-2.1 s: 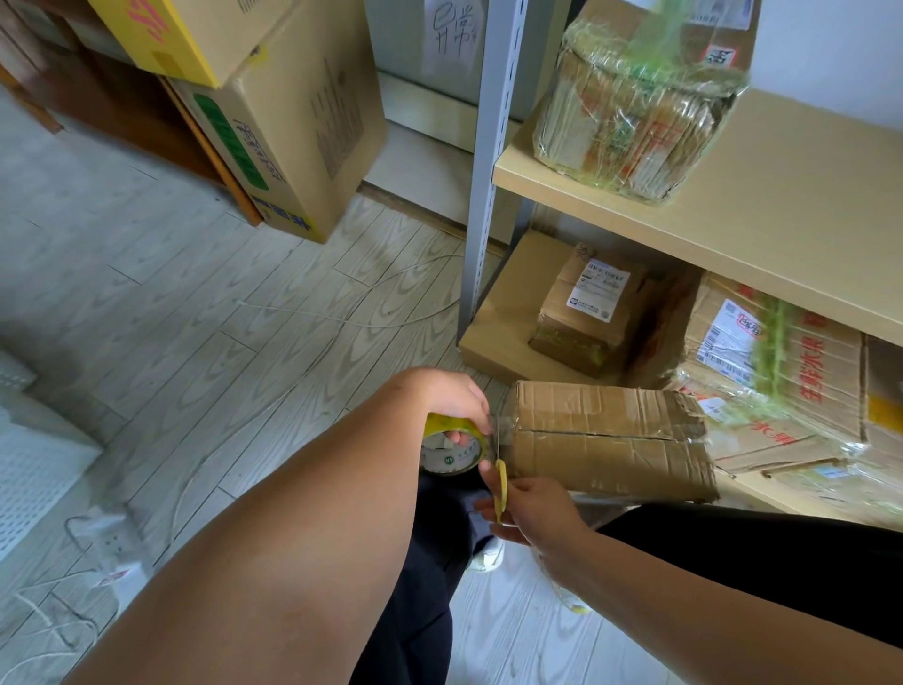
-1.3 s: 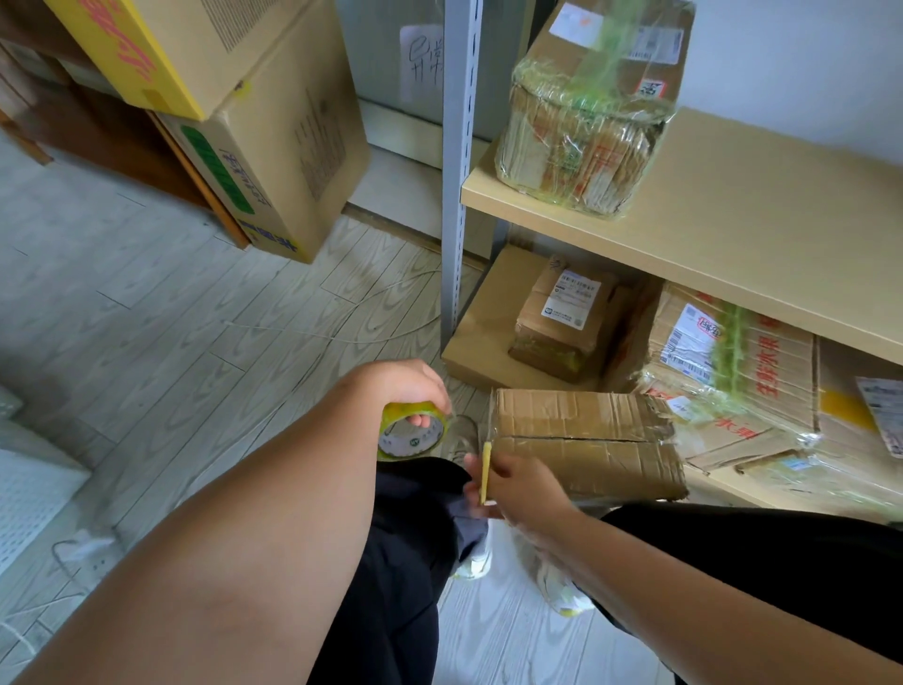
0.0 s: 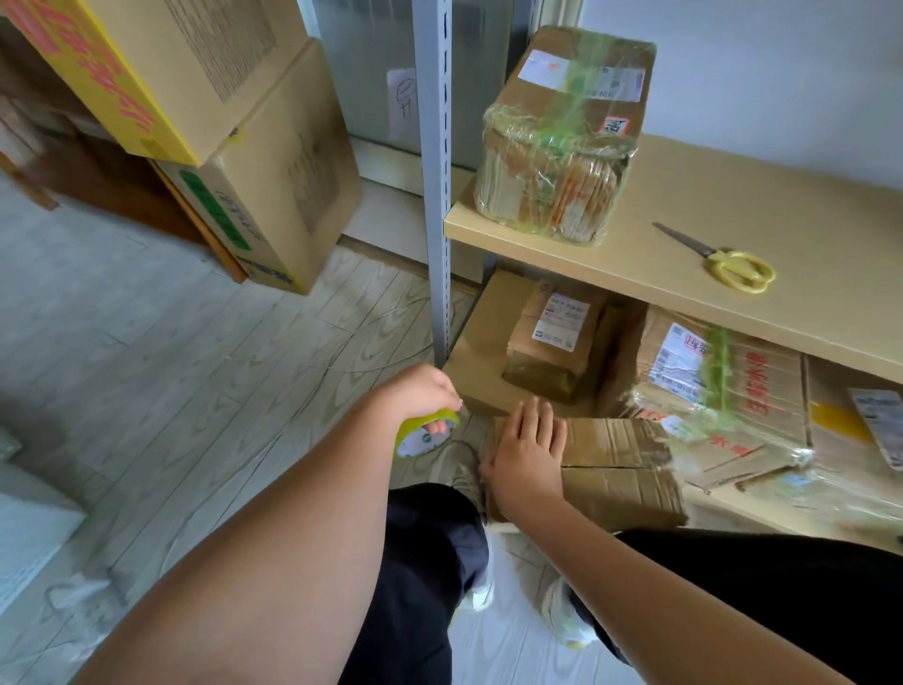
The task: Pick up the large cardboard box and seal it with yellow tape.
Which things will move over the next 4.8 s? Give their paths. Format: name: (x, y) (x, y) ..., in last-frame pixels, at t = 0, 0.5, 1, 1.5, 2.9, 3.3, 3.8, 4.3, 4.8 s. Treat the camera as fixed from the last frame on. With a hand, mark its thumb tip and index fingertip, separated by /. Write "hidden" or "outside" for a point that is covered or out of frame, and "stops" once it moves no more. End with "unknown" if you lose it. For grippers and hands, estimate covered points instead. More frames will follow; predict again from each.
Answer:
yellow tape roll: (426, 432) (470, 420) (512, 398) (592, 401) (624, 471) (605, 476) (594, 476) (585, 472) (587, 466)
yellow-handled scissors: (722, 260) (722, 260) (722, 260) (722, 260) (722, 260) (722, 260) (722, 260) (721, 269) (721, 549)
left hand: (454, 404)/(453, 408) (502, 394)/(500, 401) (554, 369)/(552, 374) (603, 364)/(626, 380) (652, 447)/(628, 441) (640, 456)/(608, 442) (621, 463)/(622, 473) (633, 467)/(616, 475) (635, 461)/(617, 465)
right hand: (482, 455)/(526, 408) (601, 438)/(639, 399) (652, 445)/(659, 462) (653, 355)/(639, 383) (675, 466)/(685, 485) (703, 456)/(705, 472) (757, 352)/(755, 382) (778, 288)/(775, 288) (743, 499)/(702, 590)

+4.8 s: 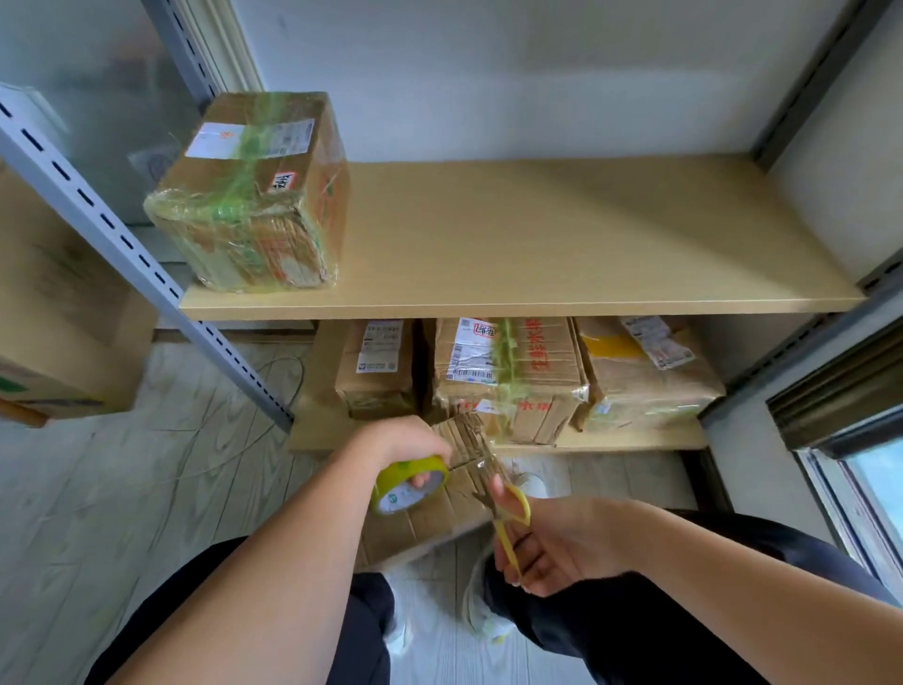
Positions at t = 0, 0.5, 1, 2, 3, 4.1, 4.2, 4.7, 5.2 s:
yellow tape roll: (409, 483) (408, 483) (365, 447) (331, 444) (273, 547) (299, 549) (302, 544) stops
yellow-handled scissors: (502, 517) (493, 491) (463, 342) (526, 253) (526, 253) (526, 253) (526, 253) (526, 253) (520, 247)
left hand: (448, 459)/(436, 470) (445, 456)/(437, 467) (389, 394)/(388, 407) (345, 390)/(358, 407) (307, 527)/(265, 546) (331, 523)/(304, 549) (330, 521)/(310, 542) (320, 523)/(298, 539) (316, 524)/(314, 515)
right hand: (487, 472)/(501, 560) (463, 478)/(490, 521) (476, 366)/(477, 376) (414, 435)/(417, 453) (366, 480)/(367, 498) (364, 562)/(348, 513) (356, 576)/(333, 512) (344, 433)/(360, 415) (538, 267)/(535, 266)

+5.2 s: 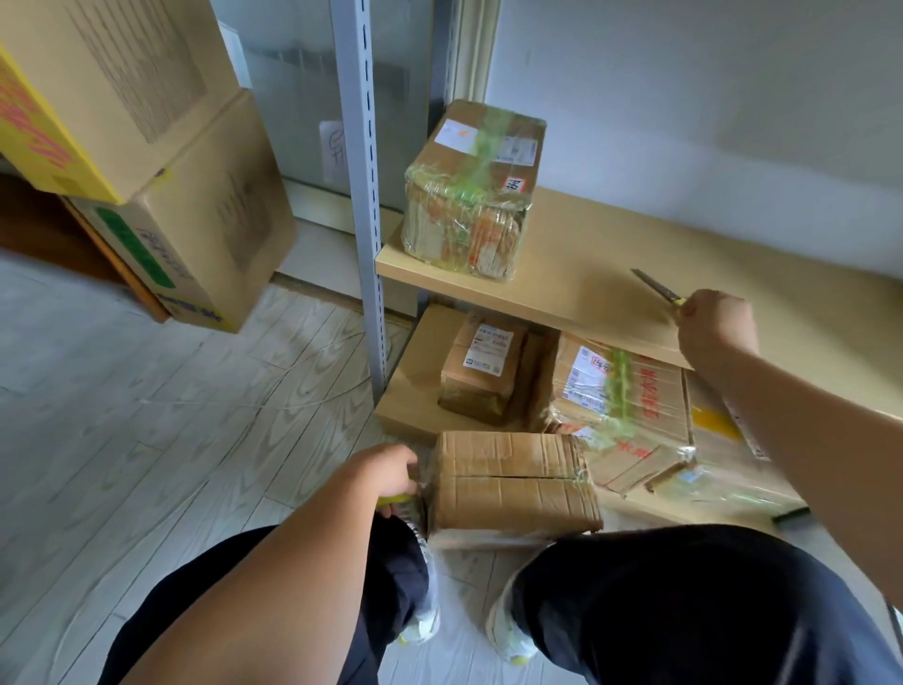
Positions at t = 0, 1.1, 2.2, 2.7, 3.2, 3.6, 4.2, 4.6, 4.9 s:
yellow tape roll: (399, 497) (392, 495) (375, 500) (334, 466) (362, 457) (367, 464) (398, 451) (475, 474) (514, 504)
yellow-handled scissors: (677, 301) (597, 314) (421, 519) (449, 426) (604, 288) stops
left hand: (413, 485)/(409, 477) (414, 482)/(416, 480) (407, 473)/(404, 475) (364, 443)/(366, 451) (388, 423)/(388, 430) (391, 425)/(389, 434) (426, 406)/(431, 416) (518, 467)/(543, 460) (585, 529)/(611, 510)
right hand: (696, 323)/(689, 321) (604, 326)/(612, 342) (405, 514)/(401, 545) (447, 453)/(454, 457) (635, 291)/(634, 276) (432, 514)/(458, 505) (454, 459)/(450, 463) (539, 459)/(534, 446) (598, 474)/(592, 480)

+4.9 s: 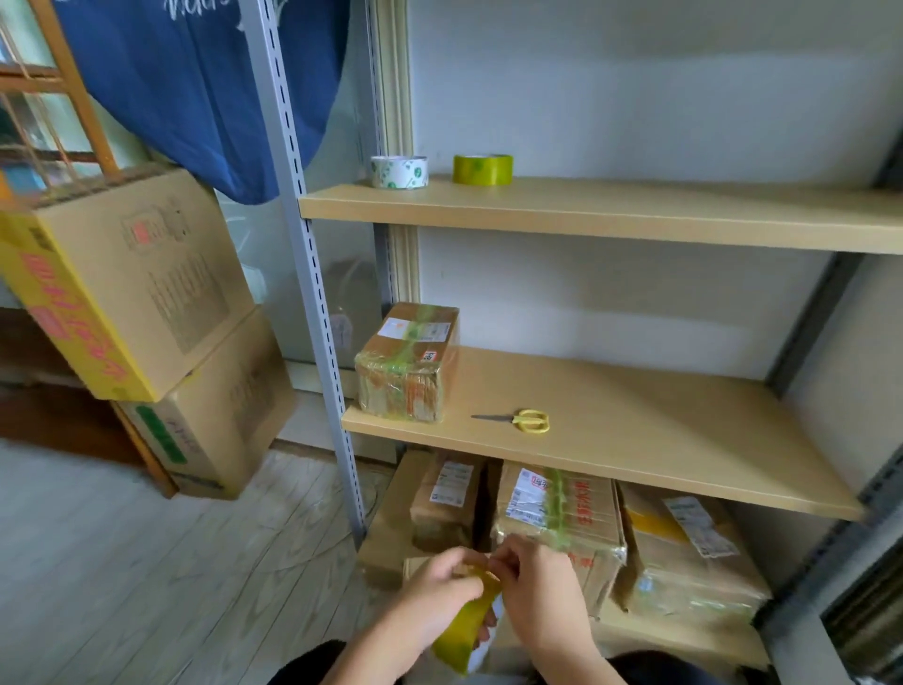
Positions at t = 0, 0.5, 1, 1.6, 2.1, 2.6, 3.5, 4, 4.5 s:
large worn brown cardboard box: (501, 643) hidden hidden hidden (475, 610) (469, 611) (467, 613) (469, 621) (467, 631)
yellow tape roll: (470, 621) (476, 341) (461, 279) (467, 272) (466, 264) stops
left hand: (480, 603)/(496, 583) (477, 278)/(485, 297) (471, 210)/(471, 229) (469, 191)/(465, 239) (416, 587)/(409, 591) (411, 575)/(414, 600) (400, 538)/(368, 570) (415, 519)/(409, 578) (385, 517)/(396, 585)
right hand: (496, 560)/(493, 566) (488, 236)/(478, 246) (478, 194)/(475, 198) (487, 183)/(485, 166) (516, 576)/(518, 582) (504, 555)/(527, 565) (525, 551)/(536, 557) (523, 534)/(525, 564) (535, 539)/(524, 572)

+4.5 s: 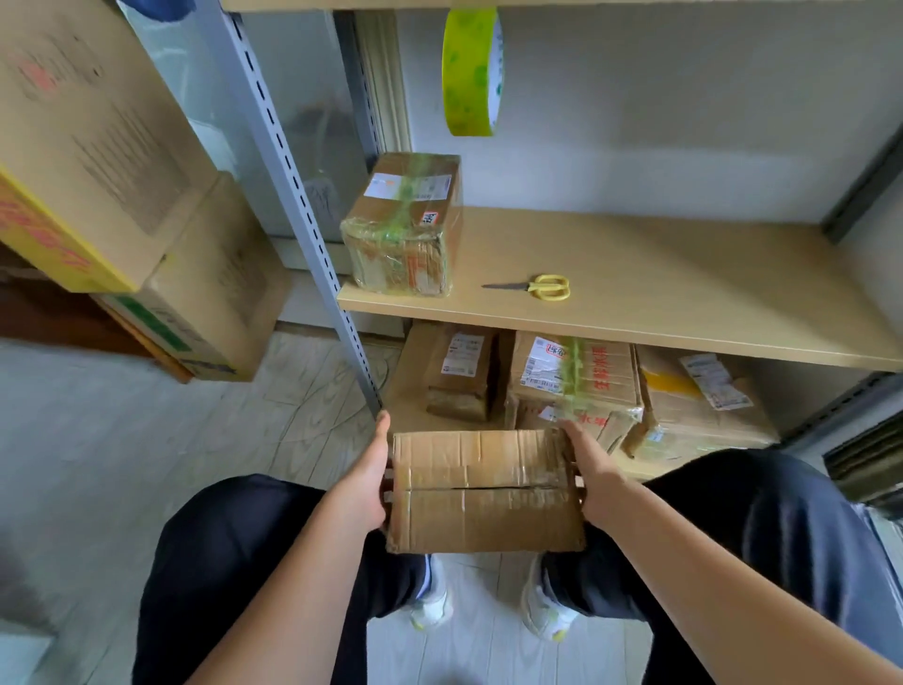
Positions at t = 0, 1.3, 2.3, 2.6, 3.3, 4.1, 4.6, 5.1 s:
large worn brown cardboard box: (485, 490) (673, 500) (802, 307) (790, 303) (759, 235) (766, 204) stops
left hand: (396, 402)/(415, 460) (540, 466)/(525, 404) (802, 179)/(747, 255) (735, 211)/(674, 214) (742, 160)/(689, 175) (362, 95)/(380, 118) outside outside
right hand: (556, 413)/(543, 443) (811, 473)/(766, 445) (791, 201)/(810, 171) (808, 230)/(863, 174) (790, 167)/(803, 136) (676, 33)/(665, 102) outside/(469, 40) outside

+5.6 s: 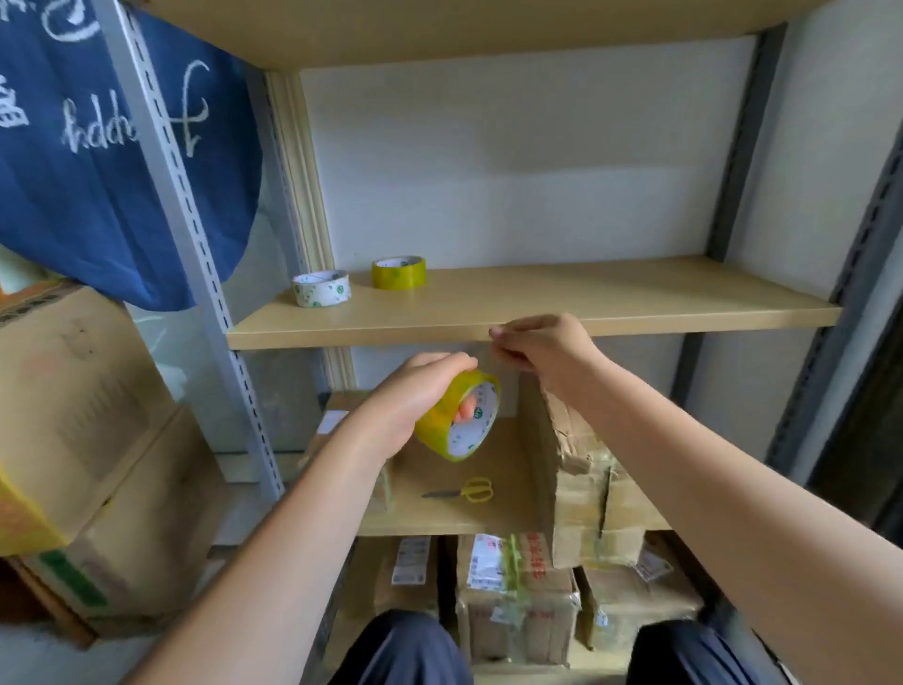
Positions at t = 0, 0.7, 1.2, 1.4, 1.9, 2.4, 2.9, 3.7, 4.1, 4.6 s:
yellow tape roll: (459, 414) (546, 461) (555, 458) (557, 458) (561, 468) (553, 462) (517, 462) (517, 462) (539, 461) (531, 457)
yellow-handled scissors: (464, 491) (464, 491) (464, 491) (464, 491) (464, 491) (464, 491) (464, 491) (482, 504) (608, 515) (581, 399)
left hand: (473, 362)/(475, 384) (567, 451)/(529, 470) (578, 455)/(539, 469) (581, 449)/(546, 467) (575, 447)/(545, 473) (568, 452)/(559, 446) (456, 415)/(456, 413) (451, 459)/(464, 451) (559, 449)/(543, 463) (552, 464)/(533, 455)
right hand: (490, 338)/(498, 337) (662, 453)/(663, 438) (654, 443)/(725, 399) (608, 452)/(597, 424) (624, 451)/(625, 421) (557, 382)/(552, 377) (433, 371)/(438, 377) (503, 517)/(507, 526) (595, 540)/(590, 534) (569, 412)/(567, 419)

